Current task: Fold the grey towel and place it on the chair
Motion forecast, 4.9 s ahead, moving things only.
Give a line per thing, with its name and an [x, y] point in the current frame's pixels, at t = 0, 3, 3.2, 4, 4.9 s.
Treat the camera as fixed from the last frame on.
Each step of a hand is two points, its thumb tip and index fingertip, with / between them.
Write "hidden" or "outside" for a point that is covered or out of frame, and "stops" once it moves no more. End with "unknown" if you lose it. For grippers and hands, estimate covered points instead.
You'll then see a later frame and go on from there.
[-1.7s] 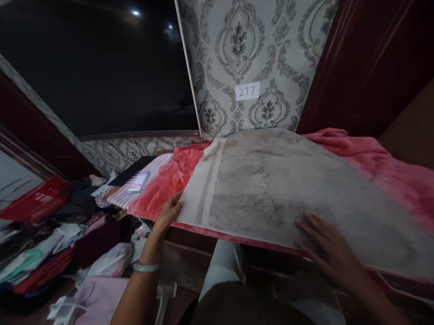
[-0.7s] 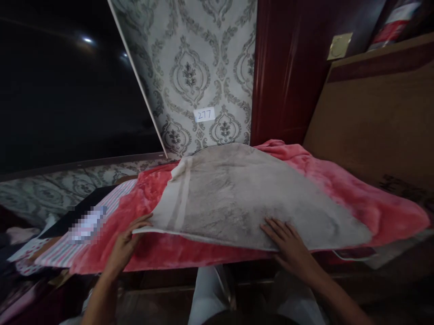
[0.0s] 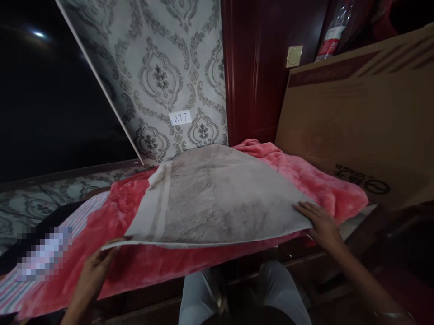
grey towel: [214, 199] [213, 207] [214, 208] [214, 208] [213, 201]
left hand: [126, 244]/[124, 248] [149, 185]/[148, 189] [147, 188]/[147, 191] [156, 177]/[155, 178] [184, 180]/[187, 180]
right hand: [310, 226]/[292, 206] [252, 164]/[253, 167] [260, 164]/[259, 164] [248, 158]/[249, 161] [244, 173]/[240, 175]

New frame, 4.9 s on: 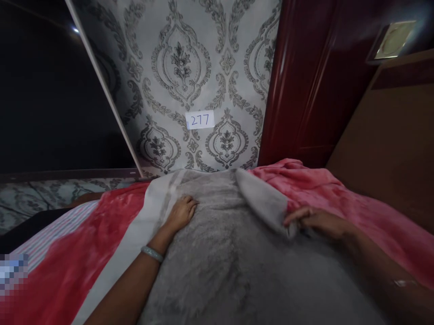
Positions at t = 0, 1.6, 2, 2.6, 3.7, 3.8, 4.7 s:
grey towel: [234, 253] [234, 232] [230, 229] [226, 227] [227, 219] [227, 220] [245, 278]
left hand: [194, 204]/[198, 203] [156, 179]/[154, 178] [159, 186]/[156, 185] [202, 195]/[203, 187] [209, 199]/[207, 186] [224, 214]/[223, 197] [166, 218]/[166, 207]

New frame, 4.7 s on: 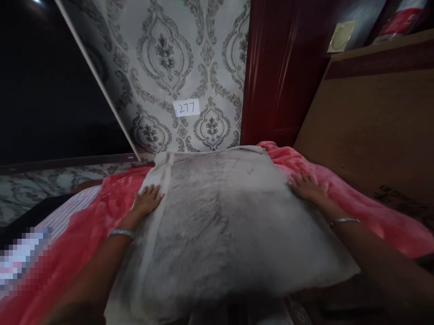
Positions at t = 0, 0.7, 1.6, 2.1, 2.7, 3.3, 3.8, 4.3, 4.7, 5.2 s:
grey towel: [224, 221] [223, 232] stops
left hand: [164, 192]/[163, 185] [145, 239]/[141, 223] [144, 240]/[134, 226] [143, 241]/[134, 228] [140, 241]/[133, 227] [139, 236]/[134, 223] [164, 216]/[163, 205] [214, 205]/[212, 193] [212, 207]/[209, 196] [161, 208]/[154, 200]

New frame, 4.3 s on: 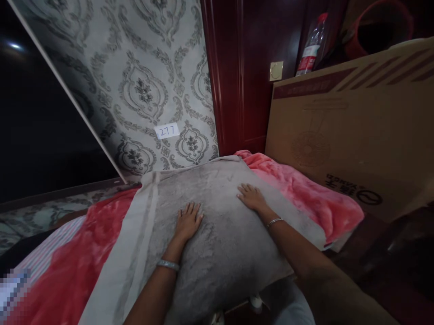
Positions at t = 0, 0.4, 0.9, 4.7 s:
grey towel: [207, 226] [207, 226] [207, 226] [208, 236]
left hand: [200, 216]/[199, 206] [199, 219]/[196, 209] [150, 228]/[143, 222] [119, 240]/[125, 230]
right hand: [237, 196]/[237, 189] [252, 194]/[255, 188] [253, 195]/[255, 190] [277, 193]/[274, 194]

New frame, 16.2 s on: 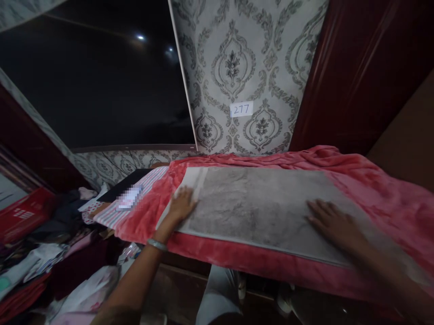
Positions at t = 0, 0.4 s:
left hand: [198, 201]/[194, 191] [216, 185]/[216, 177]
right hand: [301, 212]/[297, 201] [271, 204]/[267, 192]

